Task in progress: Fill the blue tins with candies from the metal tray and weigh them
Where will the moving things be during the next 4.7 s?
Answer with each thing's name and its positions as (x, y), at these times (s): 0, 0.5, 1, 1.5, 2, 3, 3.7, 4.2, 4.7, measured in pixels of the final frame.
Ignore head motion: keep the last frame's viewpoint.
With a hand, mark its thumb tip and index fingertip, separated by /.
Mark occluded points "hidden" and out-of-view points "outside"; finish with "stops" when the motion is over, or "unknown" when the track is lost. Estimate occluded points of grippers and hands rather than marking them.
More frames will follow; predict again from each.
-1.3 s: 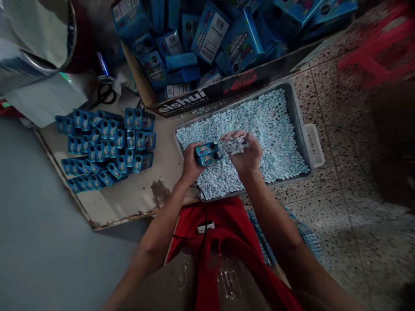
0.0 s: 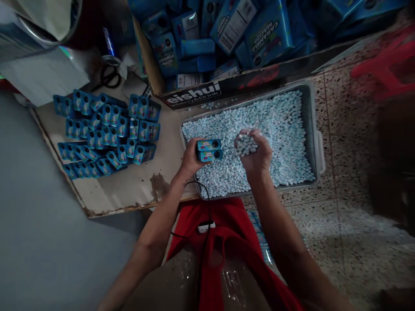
pair of blue candy tins: (209, 150) (209, 146) (179, 165) (133, 176) (93, 185) stops
blue candy tin: (197, 47) (197, 47) (197, 47) (197, 47) (179, 42) (160, 131) (174, 147) (181, 144) (192, 167)
blue candy tin: (197, 64) (197, 64) (197, 64) (197, 64) (183, 62) (192, 116) (178, 137) (189, 137) (201, 168)
left hand: (215, 163)/(204, 142) (213, 161)/(203, 140) (182, 177)/(167, 160) unknown
right hand: (253, 134)/(250, 139) (249, 129)/(240, 136) (250, 147)/(257, 141) (212, 94)/(214, 93) (183, 74)/(186, 44) (194, 128)/(194, 110) (175, 149)/(176, 133) (187, 157)/(186, 132) (199, 158)/(205, 159)

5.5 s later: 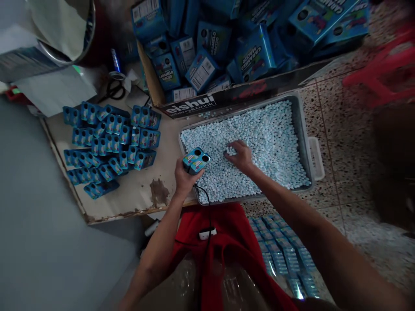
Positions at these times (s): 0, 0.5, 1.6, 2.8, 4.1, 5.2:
blue candy tin: (193, 158) (206, 157) (189, 140) (229, 154) (216, 149) (240, 154)
blue candy tin: (200, 163) (209, 165) (193, 149) (226, 164) (217, 158) (237, 164)
left hand: (204, 168)/(190, 159) (209, 171)/(204, 153) (199, 157)/(186, 138) (225, 177)/(228, 148) (216, 163)/(216, 145) (234, 172)/(236, 148)
right hand: (225, 152)/(227, 148) (235, 149)/(229, 157) (202, 173)/(198, 171) (245, 143)/(234, 141) (253, 151)/(232, 155) (251, 133)/(244, 135)

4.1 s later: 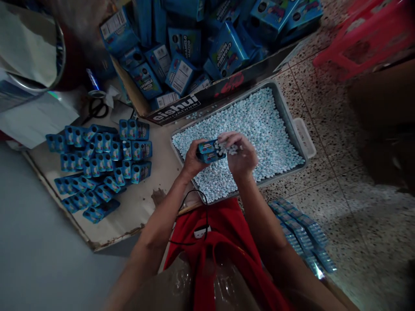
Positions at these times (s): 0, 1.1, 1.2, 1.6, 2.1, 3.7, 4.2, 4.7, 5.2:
blue candy tin: (209, 148) (233, 147) (228, 149) (215, 149) (206, 144) (113, 218) stops
blue candy tin: (212, 156) (233, 158) (228, 160) (217, 158) (209, 153) (123, 217) stops
blue candy tin: hidden hidden hidden hidden hidden hidden hidden (163, 3) outside
left hand: (212, 161)/(208, 143) (231, 166)/(228, 143) (229, 168)/(226, 145) (212, 164)/(211, 144) (209, 160)/(205, 143) (151, 226)/(142, 227) (159, 218)/(159, 217) (135, 145)/(132, 142) (158, 35)/(157, 0)
right hand: (243, 141)/(225, 150) (239, 126)/(233, 129) (245, 126)/(237, 130) (255, 124)/(242, 137) (239, 140)/(228, 141) (185, 210)/(182, 210) (180, 218)/(181, 216) unknown

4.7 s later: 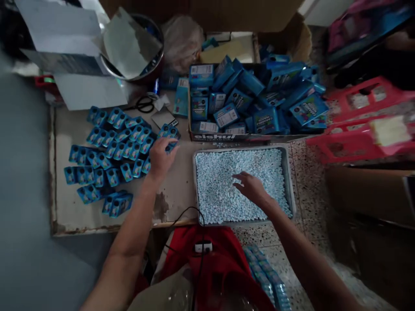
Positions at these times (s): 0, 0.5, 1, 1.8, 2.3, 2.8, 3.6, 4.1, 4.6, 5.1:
blue candy tin: (250, 83) (254, 75) (247, 87) (224, 134) (216, 149) (219, 160) (211, 171) (212, 170) (229, 181) (245, 183)
blue candy tin: (266, 121) (266, 121) (264, 114) (254, 154) (233, 155) (226, 166) (214, 178) (209, 179) (223, 188) (238, 193)
left hand: (177, 148)/(175, 145) (232, 90)/(243, 76) (240, 95)/(232, 86) (225, 139)/(214, 127) (219, 152)/(208, 145) (235, 171)/(212, 155) (218, 185)/(205, 168) (212, 187)/(209, 167) (224, 197)/(224, 169) (239, 202)/(240, 177)

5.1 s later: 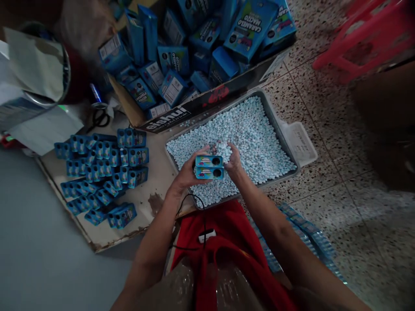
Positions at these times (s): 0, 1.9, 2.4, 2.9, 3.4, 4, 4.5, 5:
blue candy tin: (209, 162) (208, 170) (194, 168) (190, 164) (179, 162) (186, 165) (180, 164) (174, 166)
blue candy tin: (209, 174) (208, 180) (195, 176) (193, 171) (184, 170) (190, 172) (184, 171) (179, 174)
left hand: (213, 184)/(210, 155) (212, 189)/(214, 165) (203, 175)/(200, 159) (204, 174)/(197, 156) (197, 177)/(185, 157) (194, 174)/(190, 158) (198, 175)/(187, 157) (193, 178)/(183, 160)
right hand: (226, 138)/(219, 145) (224, 145)/(217, 152) (225, 152)/(216, 157) (204, 164)/(196, 171) (210, 137)/(221, 123) (223, 147)/(216, 155) (207, 169)/(193, 168) (202, 154)/(207, 141)

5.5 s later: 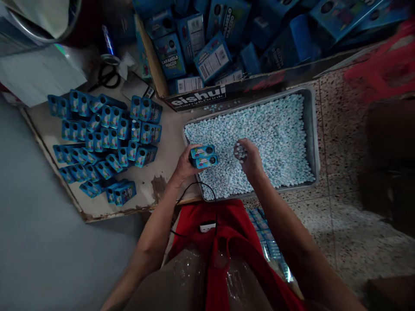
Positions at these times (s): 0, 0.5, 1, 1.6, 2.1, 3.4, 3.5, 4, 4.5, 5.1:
blue candy tin: (203, 151) (209, 153) (209, 157) (131, 180) hidden (125, 192) stops
blue candy tin: (206, 162) (212, 161) (213, 167) (141, 180) hidden (131, 190) stops
blue candy tin: (213, 58) (213, 58) (213, 58) (213, 58) (207, 65) (168, 108) (169, 112) (185, 137) (178, 158) (196, 153)
blue candy tin: hidden hidden hidden hidden hidden (206, 119) (214, 121) (198, 143) (185, 166) (199, 166)
left hand: (209, 169)/(201, 149) (212, 168)/(211, 149) (211, 177)/(204, 154) (140, 180)/(120, 181) (124, 161)/(106, 157) (179, 111)/(175, 107) (179, 116)/(173, 110) (185, 137)/(191, 133) (182, 159)/(180, 157) (198, 169)/(197, 157)
right hand: (241, 139)/(239, 148) (239, 142)/(230, 152) (215, 173)/(210, 150) (156, 186)/(144, 177) (206, 53)/(222, 54) (217, 125)/(209, 129) (219, 133)/(216, 128) (204, 159)/(198, 160) (207, 156)/(196, 154) (223, 153)/(218, 148)

